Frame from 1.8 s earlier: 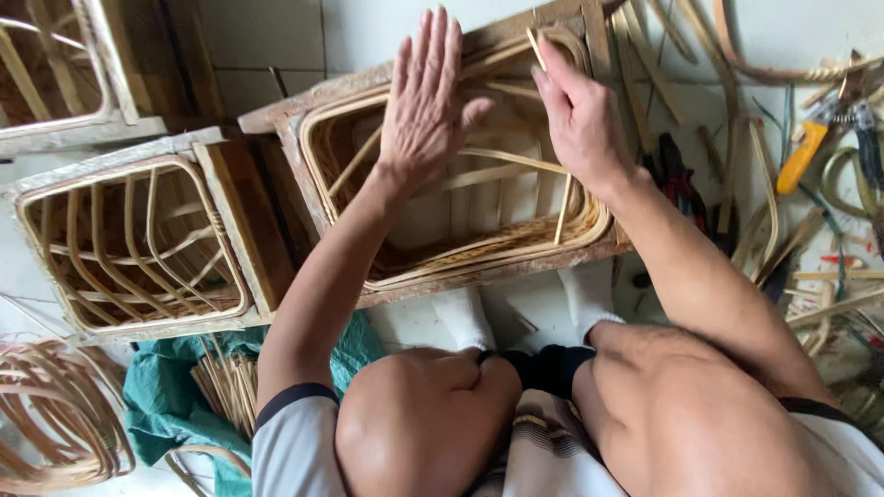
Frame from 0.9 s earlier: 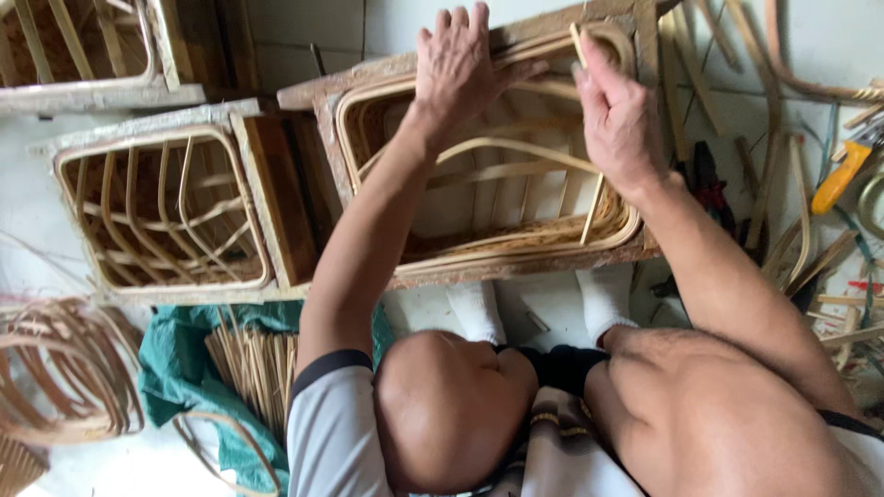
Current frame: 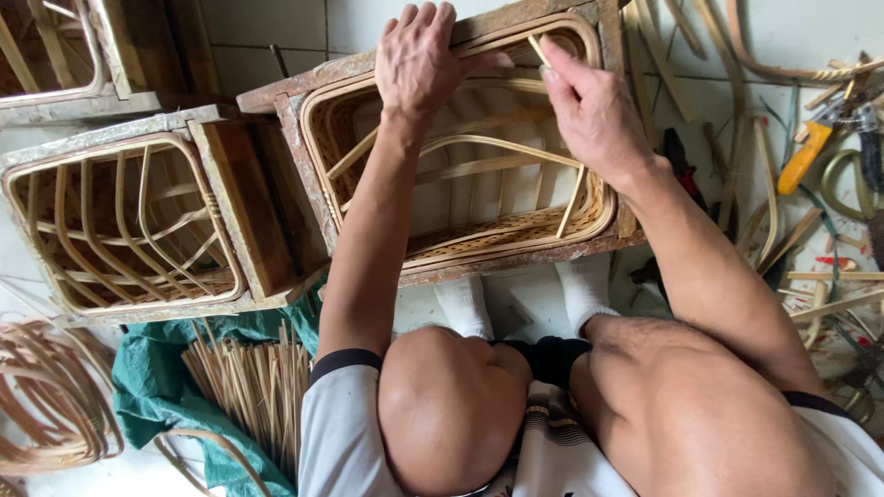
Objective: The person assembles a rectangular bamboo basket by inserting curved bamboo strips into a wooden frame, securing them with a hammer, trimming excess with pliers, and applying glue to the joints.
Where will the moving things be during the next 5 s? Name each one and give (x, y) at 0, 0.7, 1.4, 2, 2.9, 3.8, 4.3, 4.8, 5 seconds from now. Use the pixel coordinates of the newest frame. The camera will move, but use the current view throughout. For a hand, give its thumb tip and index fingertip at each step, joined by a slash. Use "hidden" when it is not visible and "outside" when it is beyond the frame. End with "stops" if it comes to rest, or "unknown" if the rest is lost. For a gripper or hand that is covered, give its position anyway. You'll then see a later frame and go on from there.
rectangular wooden frame with woven basket: (453, 149) (467, 153) (454, 143) (469, 151) (465, 160) (474, 153) (473, 147) (504, 140) (497, 145)
curved bamboo strip: (580, 171) (626, 104) stops
curved bamboo strip: hidden hidden hidden hidden (548, 169) (560, 188) (557, 183) (557, 129) (557, 129)
left hand: (507, 67)/(443, 14) (458, 80)/(397, 44) (480, 68)/(434, 9) (495, 132)/(456, 61) (509, 277)/(500, 255) (496, 55)/outside (472, 57)/(507, 21) (464, 202)/(471, 161) (498, 300)/(488, 243)
right hand: (549, 77)/(542, 50) (525, 54)/(529, 3) unknown

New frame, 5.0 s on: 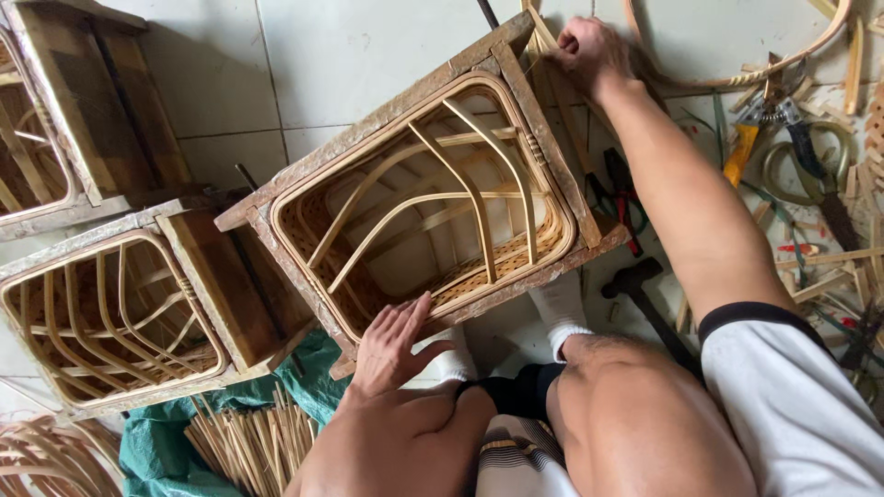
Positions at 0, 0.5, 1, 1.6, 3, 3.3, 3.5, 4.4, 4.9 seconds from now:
rectangular wooden frame with woven basket: (421, 204) (414, 210) (421, 202) (431, 203) (415, 201) (404, 199) (413, 194) (424, 189) (434, 189)
curved bamboo strip: (547, 39) (571, 135) (441, 240) (446, 241) (418, 203) stops
curved bamboo strip: hidden hidden hidden hidden hidden (430, 238) (321, 160) (398, 236) (413, 240)
left hand: (446, 342)/(425, 292) (437, 336)/(426, 299) (453, 324)/(440, 298) (370, 167)/(344, 127) (420, 334)/(402, 308) (422, 335)/(401, 303) (420, 333)/(398, 301) (307, 162)/(297, 138) (303, 172)/(321, 140)
right hand: (564, 27)/(568, 46) (582, 22)/(572, 71) (412, 139)/(403, 108) (398, 161)/(385, 133) unknown

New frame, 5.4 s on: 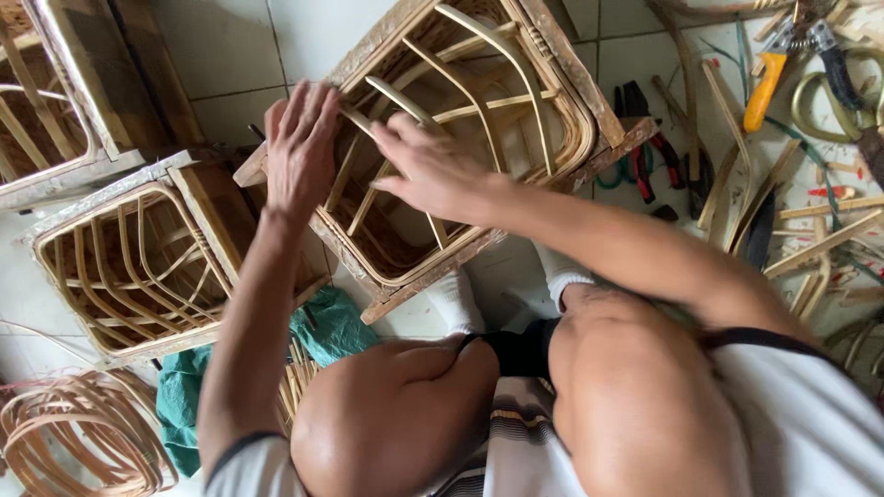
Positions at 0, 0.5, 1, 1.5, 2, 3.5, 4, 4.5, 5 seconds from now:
rectangular wooden frame with woven basket: (449, 135) (447, 144) (433, 149) (436, 138) (436, 135) (431, 122) (414, 121) (342, 174) (407, 131)
curved bamboo strip: (367, 127) (371, 156) stops
dark metal hammer: (652, 244) (652, 244) (647, 236) (534, 245) (540, 210) (397, 290) (281, 191) (271, 69) (322, 47)
left hand: (324, 127)/(330, 92) (434, 284)/(442, 258) (431, 293)/(432, 267) (426, 321)/(421, 265) (419, 279)/(427, 245) (325, 270)/(343, 249) (322, 269)/(332, 249) (203, 185)/(191, 166) (242, 66)/(271, 101)
right hand: (381, 166)/(373, 113) (640, 265)/(666, 235) (644, 262)/(654, 244) (564, 253)/(529, 223) (548, 234)/(509, 203) (414, 301)/(371, 277) (287, 221)/(264, 194) (267, 103)/(273, 98) (332, 71)/(332, 61)

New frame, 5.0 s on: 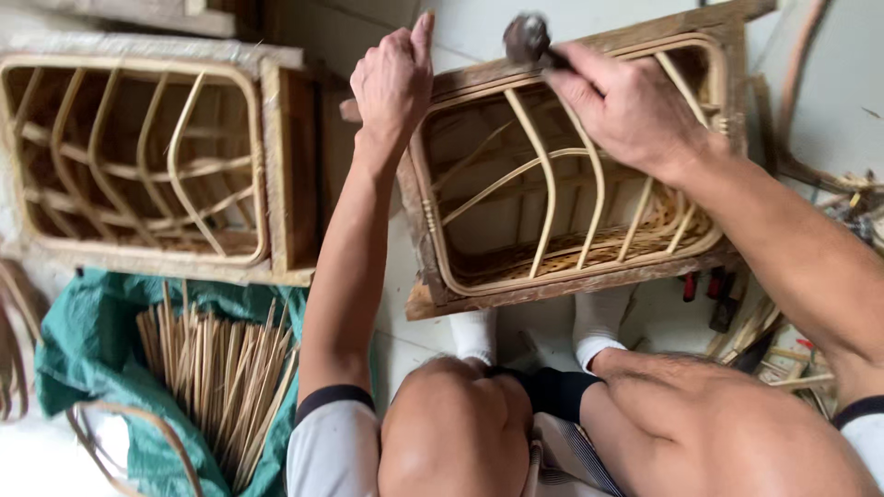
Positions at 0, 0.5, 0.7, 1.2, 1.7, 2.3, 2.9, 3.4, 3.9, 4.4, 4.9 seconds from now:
rectangular wooden frame with woven basket: (573, 163) (568, 167) (554, 167) (572, 172) (558, 179) (610, 178) (612, 179) (611, 175) (584, 170) (582, 145) (569, 168)
dark metal hammer: (532, 44) (605, 25) (607, 18) (675, 23) (661, 15) (735, 206) (713, 278) (626, 299) (526, 319) (432, 270) (548, 305)
left hand: (431, 13)/(424, 59) (497, 18)/(467, 77) (517, 24)/(479, 80) (460, 84)/(465, 54) (482, 312)/(478, 275) (583, 394)/(589, 357) (576, 388)/(571, 335) (574, 395)/(571, 351) (527, 397)/(508, 422) (386, 259)/(388, 236) (392, 263)/(385, 238)
right hand: (564, 80)/(552, 67) (632, 69)/(617, 76) (634, 66)/(622, 78) (696, 55)/(686, 78) (691, 56)/(681, 79) (748, 244)/(741, 223) (719, 310)/(738, 275) (655, 322)/(652, 281) (568, 329)/(540, 289) (461, 282)/(442, 238) (582, 319)/(556, 279)

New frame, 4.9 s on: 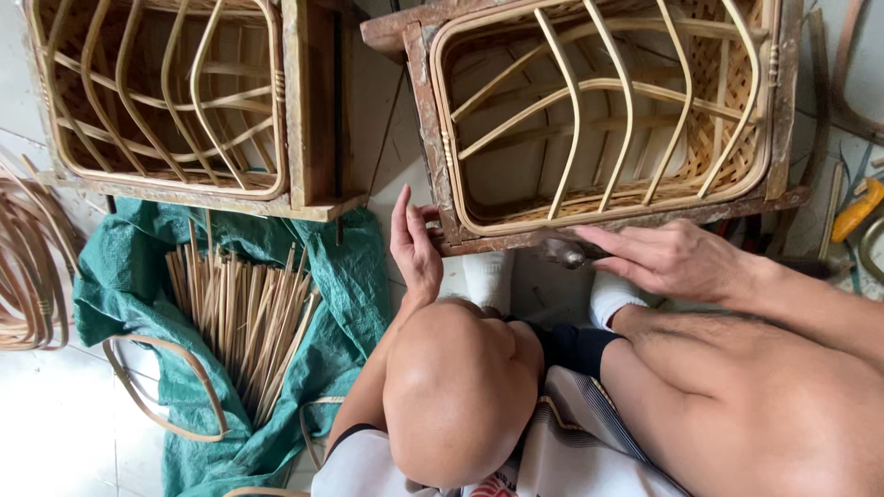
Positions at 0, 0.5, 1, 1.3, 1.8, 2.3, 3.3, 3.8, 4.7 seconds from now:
rectangular wooden frame with woven basket: (601, 113) (607, 100) (606, 102) (589, 91) (583, 36) (572, 74) (614, 71) (624, 81) (641, 89)
dark metal hammer: (569, 253) (450, 142) (574, 14) outside outside (806, 80) (776, 192) (594, 244) (685, 247)
left hand: (413, 212)/(407, 187) (411, 208)/(412, 187) (476, 206)/(419, 161) (452, 180)/(414, 135) (436, 57)/(374, 5) (487, 150)/(455, 106) (504, 190)/(496, 152) (457, 182)/(485, 166) (531, 235)/(544, 202)
right hand: (603, 269)/(579, 225) (493, 171)/(471, 127) (605, 76)/(595, 59) (864, 31)/(873, 18) outside (771, 128)/(781, 132) (757, 225)/(760, 215) (627, 269)/(619, 225) (693, 271)/(697, 226)

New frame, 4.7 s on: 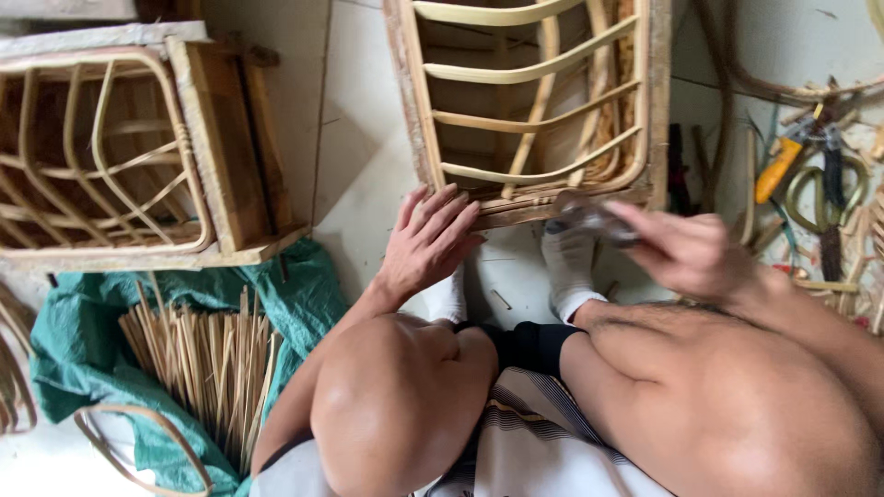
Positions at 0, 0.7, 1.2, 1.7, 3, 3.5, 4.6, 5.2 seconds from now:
rectangular wooden frame with woven basket: (532, 76) (542, 69) (511, 64) (490, 48) (493, 56) (487, 57) (476, 56) (472, 62)
dark metal hammer: (594, 221) (530, 224) (669, 166) (759, 132) (695, 115) stops
red and black pliers: (677, 173) (677, 173) (677, 173) (677, 173) (677, 173) (724, 121) (420, 185) (422, 180)
left hand: (465, 235)/(466, 201) (480, 232)/(471, 186) (475, 236)/(478, 195) (446, 222)/(445, 183) (403, 195)/(382, 168) (407, 203)/(379, 168) (415, 201)/(378, 168) (420, 202)/(380, 168)
right hand: (615, 242)/(604, 198) (560, 250)/(547, 212) (680, 206)/(678, 183) (739, 164)/(759, 143) (658, 209)/(694, 196) (706, 193)/(685, 159) (478, 194)/(489, 175) (479, 183)/(513, 158)

